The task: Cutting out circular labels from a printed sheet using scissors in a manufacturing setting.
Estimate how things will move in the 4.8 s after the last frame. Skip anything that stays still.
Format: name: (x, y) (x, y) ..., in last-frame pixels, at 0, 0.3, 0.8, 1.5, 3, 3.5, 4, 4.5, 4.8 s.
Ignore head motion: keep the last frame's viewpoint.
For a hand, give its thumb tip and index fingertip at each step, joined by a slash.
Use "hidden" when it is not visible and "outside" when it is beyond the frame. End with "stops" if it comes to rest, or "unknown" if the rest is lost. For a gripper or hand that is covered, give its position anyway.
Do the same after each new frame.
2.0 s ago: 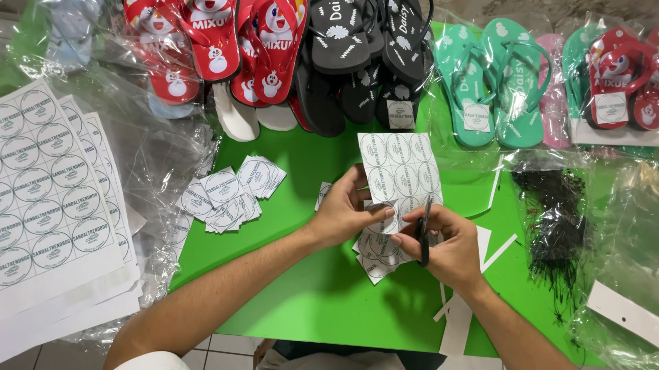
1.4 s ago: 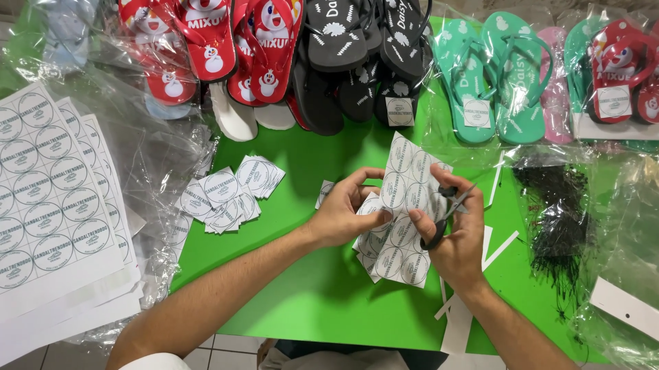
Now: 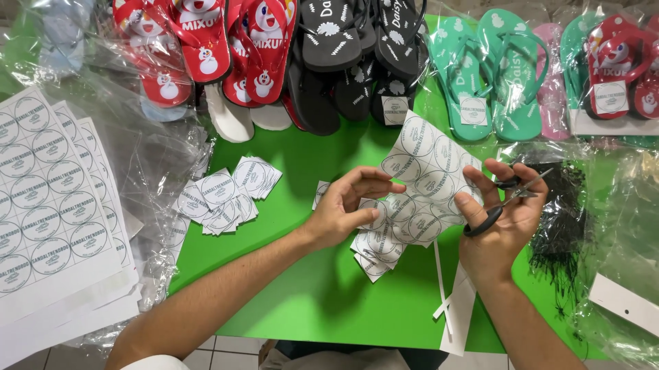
printed sheet of circular labels, partly cut: (430, 181) (430, 203) (405, 201) (400, 170) stops
black-handled scissors: (498, 202) (501, 205) (483, 202) (415, 242) stops
left hand: (383, 213)/(389, 180) (362, 196)/(387, 180) (378, 193)/(381, 186) (374, 185)/(352, 196) (371, 191)/(368, 195) (371, 194)/(369, 195) (379, 194)/(380, 190) (379, 190)/(375, 190) (383, 196)/(376, 191)
right hand: (461, 198)/(516, 173) (463, 198)/(517, 168) (448, 194)/(502, 163) (397, 257)/(397, 260) (396, 251)/(398, 252) stops

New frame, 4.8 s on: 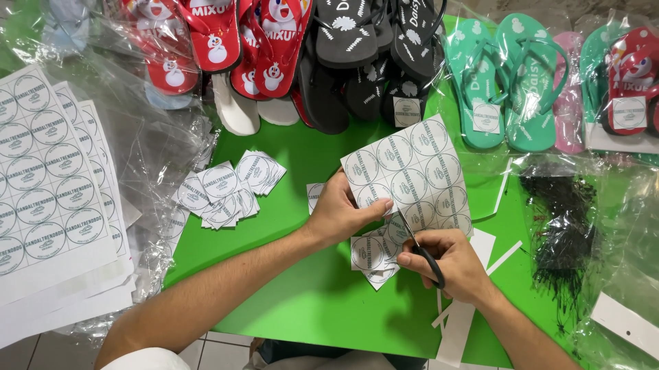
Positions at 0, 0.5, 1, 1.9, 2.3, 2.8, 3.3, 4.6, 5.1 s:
left hand: (393, 201)/(385, 195) (395, 202)/(388, 195) (397, 206)/(389, 197) (396, 210)/(390, 201) (399, 212)/(390, 200) (398, 213)/(391, 201) (399, 215)/(393, 201) (401, 220)/(391, 213) (402, 222)/(392, 212)

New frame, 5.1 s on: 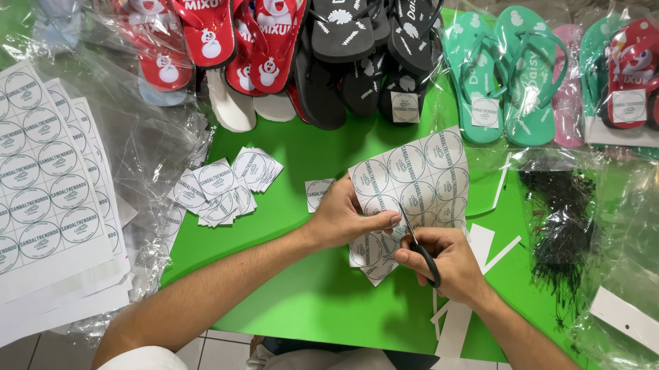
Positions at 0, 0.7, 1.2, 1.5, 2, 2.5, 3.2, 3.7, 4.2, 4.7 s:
left hand: (400, 218)/(389, 208) (401, 219)/(390, 212) (402, 222)/(392, 214) (400, 221)/(390, 208) (401, 222)/(391, 205) (400, 223)/(392, 202) (400, 225)/(393, 193) (401, 227)/(394, 190) (401, 227)/(394, 192) (401, 230)/(394, 196)

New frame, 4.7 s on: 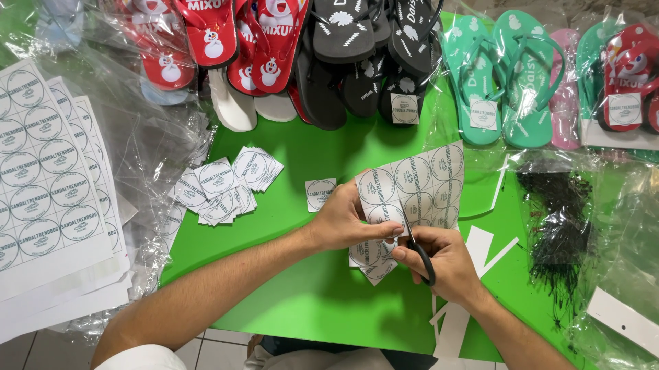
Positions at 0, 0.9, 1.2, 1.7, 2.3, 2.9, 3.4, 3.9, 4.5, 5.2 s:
printed sheet of circular labels, partly cut: (415, 193) (411, 196) (407, 197) (408, 159) (393, 158) (386, 154) stops
left hand: (400, 230)/(394, 196) (400, 230)/(394, 193) (385, 198)/(388, 182) (370, 177)/(367, 165) (380, 192)/(365, 164) (381, 197)/(366, 174) (392, 206)/(390, 196) (394, 209)/(390, 206) stops
right hand: (393, 251)/(402, 259) (394, 253)/(401, 260) (390, 256)/(400, 262) (399, 245)/(406, 236) (395, 258)/(400, 251) (395, 266)/(400, 268) (393, 261)/(403, 264) stops

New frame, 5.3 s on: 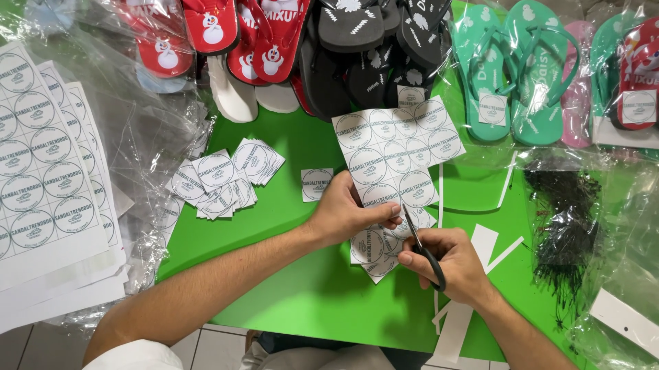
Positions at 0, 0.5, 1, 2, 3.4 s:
left hand: (401, 209)/(398, 207) (402, 209)/(398, 205) (403, 210)/(399, 208) (396, 204)/(371, 192) (399, 206)/(394, 190)

